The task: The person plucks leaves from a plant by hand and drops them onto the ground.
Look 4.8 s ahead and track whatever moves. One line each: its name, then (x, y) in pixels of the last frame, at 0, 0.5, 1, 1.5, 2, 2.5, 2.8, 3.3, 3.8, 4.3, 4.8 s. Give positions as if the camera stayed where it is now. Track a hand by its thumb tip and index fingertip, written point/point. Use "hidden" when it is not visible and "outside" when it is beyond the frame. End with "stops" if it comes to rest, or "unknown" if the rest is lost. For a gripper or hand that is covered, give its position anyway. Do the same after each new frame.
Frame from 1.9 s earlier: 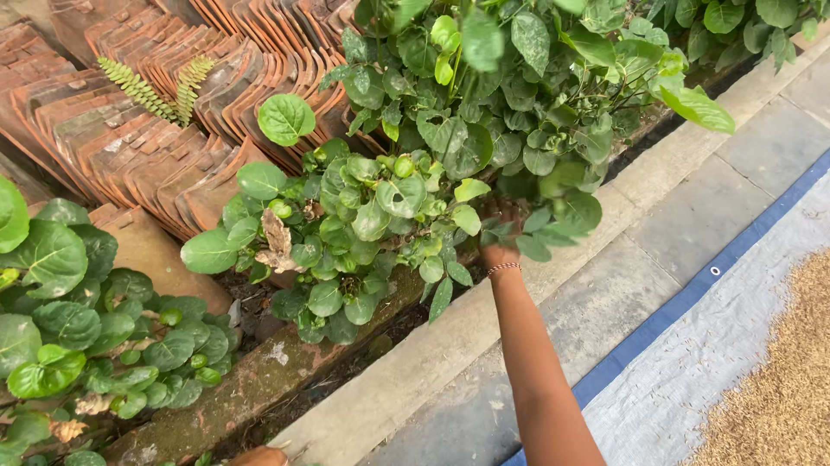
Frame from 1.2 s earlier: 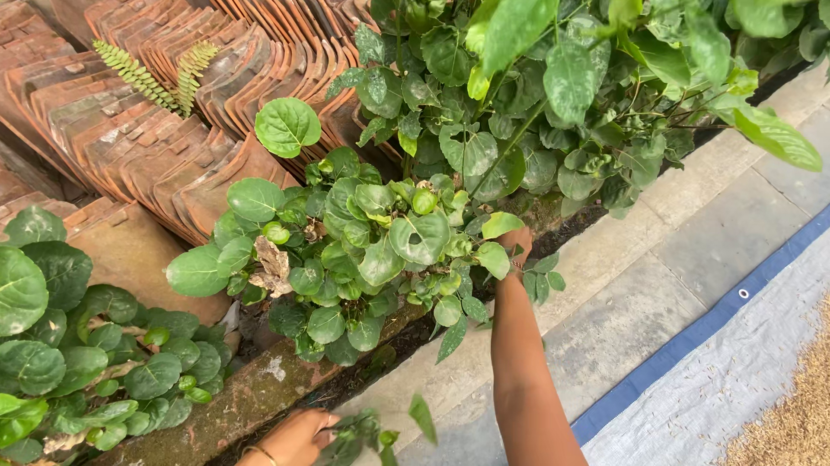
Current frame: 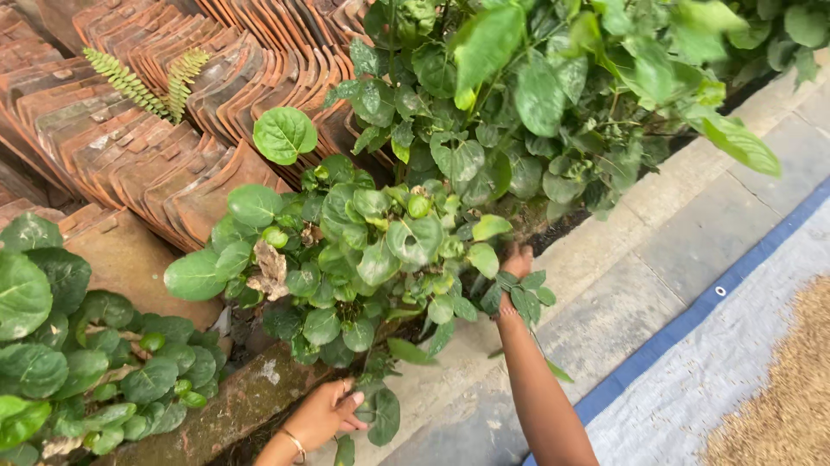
small dark-green leafy sprig: (376, 395) (255, 399) outside stops
thin twig with round green leaves: (532, 356) (322, 368) outside outside stops
shoot with broad round green leaves: hidden outside outside outside outside outside (8, 236) (75, 228) (33, 199) (45, 206) (18, 300)
left hand: (360, 396)/(357, 380) (213, 434)/(213, 422) outside (33, 400)/(53, 378) (49, 355)/(64, 332) (49, 352)/(61, 333) (67, 327)/(78, 310) (84, 315)/(96, 300) (82, 312)/(93, 299) stops
right hand: (493, 255)/(496, 248) outside outside (70, 455)/(109, 438) (133, 388)/(152, 387) (133, 345)/(135, 335) (162, 291)/(163, 259) (149, 278)/(169, 280) (144, 278)/(131, 277) (138, 300)/(142, 297) (96, 325)/(95, 317)

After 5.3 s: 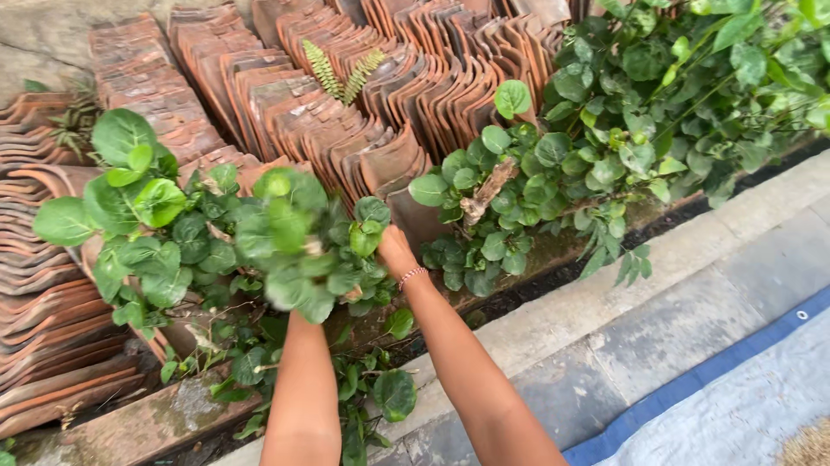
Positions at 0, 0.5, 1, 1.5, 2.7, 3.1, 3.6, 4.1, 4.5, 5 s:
shoot with broad round green leaves: (288, 227) (307, 377) (292, 390) stops
slender sprig with dark leaves: hidden hidden hidden hidden hidden hidden (599, 264) (579, 323) (622, 289) (519, 336)
left hand: (310, 238)/(313, 234) (278, 350)/(272, 348) (286, 453)/(287, 407) (420, 315)/(432, 292) (666, 288)/(666, 279) (648, 264)/(649, 261) (633, 250)/(637, 244) (626, 250)/(630, 247) (636, 260)/(617, 251) (530, 332)/(513, 334)
right hand: (366, 248)/(367, 243) (388, 248)/(389, 227) (420, 262)/(415, 251) (473, 283)/(477, 283) (686, 199)/(691, 194) (677, 199)/(663, 195) (663, 203)/(661, 206) (611, 252)/(616, 243) (635, 249)/(636, 238) (630, 279)/(615, 266)

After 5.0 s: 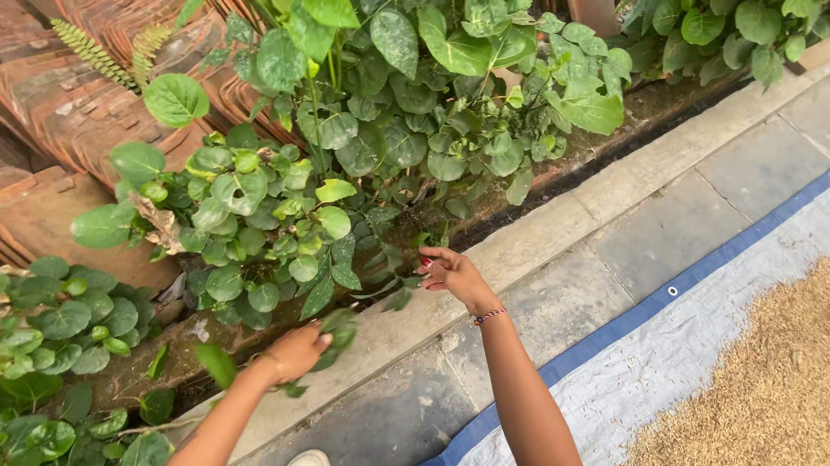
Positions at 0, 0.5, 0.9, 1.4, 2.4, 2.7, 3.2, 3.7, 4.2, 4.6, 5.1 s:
slender sprig with dark leaves: (318, 343) (212, 428) hidden hidden hidden hidden hidden hidden hidden hidden hidden
stem with light-green leaf and small leaves: (577, 114) (577, 114) (577, 114) (456, 86) (550, 193) (529, 215) (360, 313) (252, 458) hidden hidden hidden
large round yellow-green leaf: hidden hidden hidden (416, 17) (532, 105) (520, 115) stops
left hand: (327, 338)/(321, 339) (209, 418)/(178, 417) (420, 267)/(427, 236) (411, 246)/(416, 234) (401, 241)/(406, 230) (401, 233)/(406, 218) (323, 332)/(316, 305) (236, 465)/(206, 402) (416, 273)/(407, 242) (436, 278)/(426, 247) (386, 233)/(377, 211)
right hand: (429, 267)/(421, 252) (419, 255)/(412, 247) (470, 202)/(466, 185) (433, 146)/(438, 137) (452, 164)/(464, 152) (450, 223)/(458, 216) (386, 314)/(374, 302) (345, 331)/(348, 326) (425, 272)/(423, 261) (480, 125)/(478, 109) (504, 1)/outside

